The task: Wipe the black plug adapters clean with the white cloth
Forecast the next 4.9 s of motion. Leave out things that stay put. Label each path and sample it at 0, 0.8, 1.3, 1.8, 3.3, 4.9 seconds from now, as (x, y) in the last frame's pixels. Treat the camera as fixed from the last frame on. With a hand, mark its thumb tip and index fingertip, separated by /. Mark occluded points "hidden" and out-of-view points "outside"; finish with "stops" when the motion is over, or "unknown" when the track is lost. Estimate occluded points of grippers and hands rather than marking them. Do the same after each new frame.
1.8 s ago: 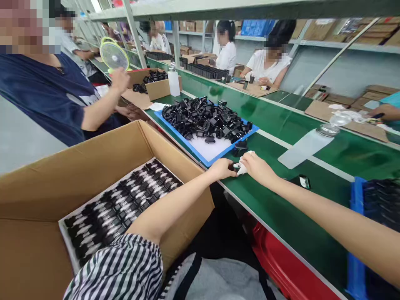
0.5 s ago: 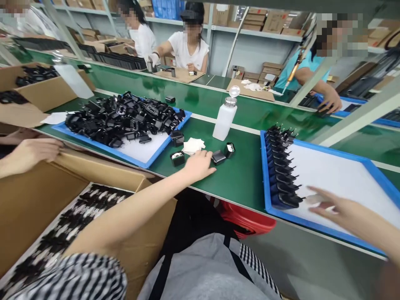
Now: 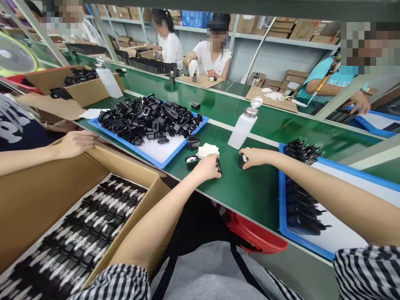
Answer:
white cloth: (208, 151) (209, 151) (219, 160) (219, 157) (241, 154) (231, 167)
black adapter body: (242, 160) (228, 171) (228, 171) (228, 171) (235, 160) (221, 174)
left hand: (220, 176)/(220, 159) (223, 179)/(219, 162) (223, 179)/(219, 167) (223, 180)/(219, 168) (234, 165)/(229, 159) (198, 149)/(193, 136)
right hand: (243, 169)/(237, 155) (209, 154)/(208, 150) (216, 162)/(220, 164) (221, 162)/(223, 164) (242, 150)/(241, 148) (278, 123)/(279, 114)

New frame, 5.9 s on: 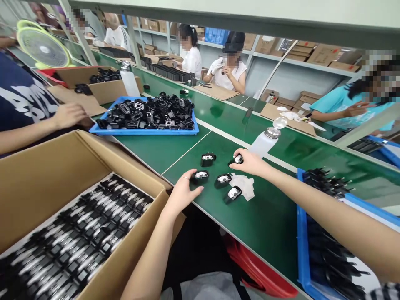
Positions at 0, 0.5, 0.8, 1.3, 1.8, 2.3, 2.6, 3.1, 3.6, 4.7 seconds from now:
black adapter body: (237, 160) (227, 163) (227, 163) (227, 163) (227, 163) (227, 163) (227, 163) (227, 163) (227, 163) hidden
black two-pin plug cap: hidden hidden hidden (211, 144) (199, 173) stops
black two-pin plug cap: hidden hidden hidden hidden hidden hidden hidden hidden (193, 121) (247, 153)
left hand: (201, 185)/(196, 169) (164, 125)/(164, 121) (167, 125)/(170, 120) (210, 145)/(208, 141) (200, 181)/(200, 171) (200, 182)/(197, 177) (199, 184)/(197, 178) (186, 130)/(188, 125) (193, 126)/(192, 117) (231, 168)/(232, 160)
right hand: (230, 165)/(234, 157) (232, 157)/(233, 145) (284, 210)/(271, 185) (224, 159)/(221, 137) (206, 175)/(203, 172) (204, 177)/(202, 171) (204, 179)/(203, 173) (234, 171)/(226, 162) (304, 152)/(299, 155) (243, 157)/(239, 151)

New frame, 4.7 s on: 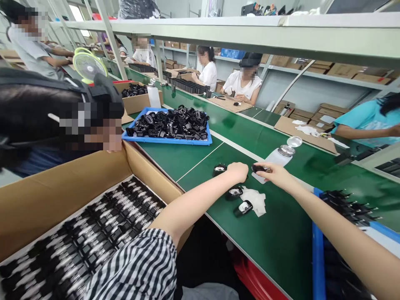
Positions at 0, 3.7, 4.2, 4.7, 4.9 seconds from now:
black two-pin plug cap: (260, 168) (242, 176) (240, 176) (236, 172) hidden
black two-pin plug cap: hidden hidden hidden (224, 143) (250, 170)
right hand: (256, 172)/(252, 165) (242, 176)/(240, 177) (239, 179)/(236, 175) (247, 169)/(246, 144) (253, 176)/(247, 165)

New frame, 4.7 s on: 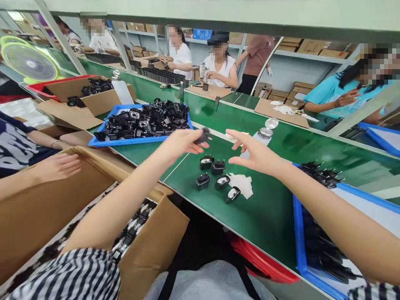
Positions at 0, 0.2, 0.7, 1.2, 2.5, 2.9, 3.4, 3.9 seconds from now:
black adapter body: (207, 163) (211, 164) (221, 168) (221, 170) (224, 160) (223, 167) (220, 163) (222, 161)
black two-pin plug cap: (202, 137) (231, 161) (243, 164) (243, 171) (228, 158) (225, 164) (219, 160) (210, 158)
left hand: (198, 132)/(202, 140) (230, 153)/(234, 167) (220, 173)/(223, 163) (220, 173)/(223, 165) (228, 166)/(223, 159) (226, 175)/(220, 167) (222, 171)/(219, 162) (217, 166)/(214, 158)
right hand: (228, 160)/(224, 135) (234, 166)/(227, 155) (241, 167)/(246, 166) (243, 174)/(245, 171) (222, 170)/(224, 161) (222, 177)/(226, 169) (219, 174)/(223, 165) (220, 168)/(219, 158)

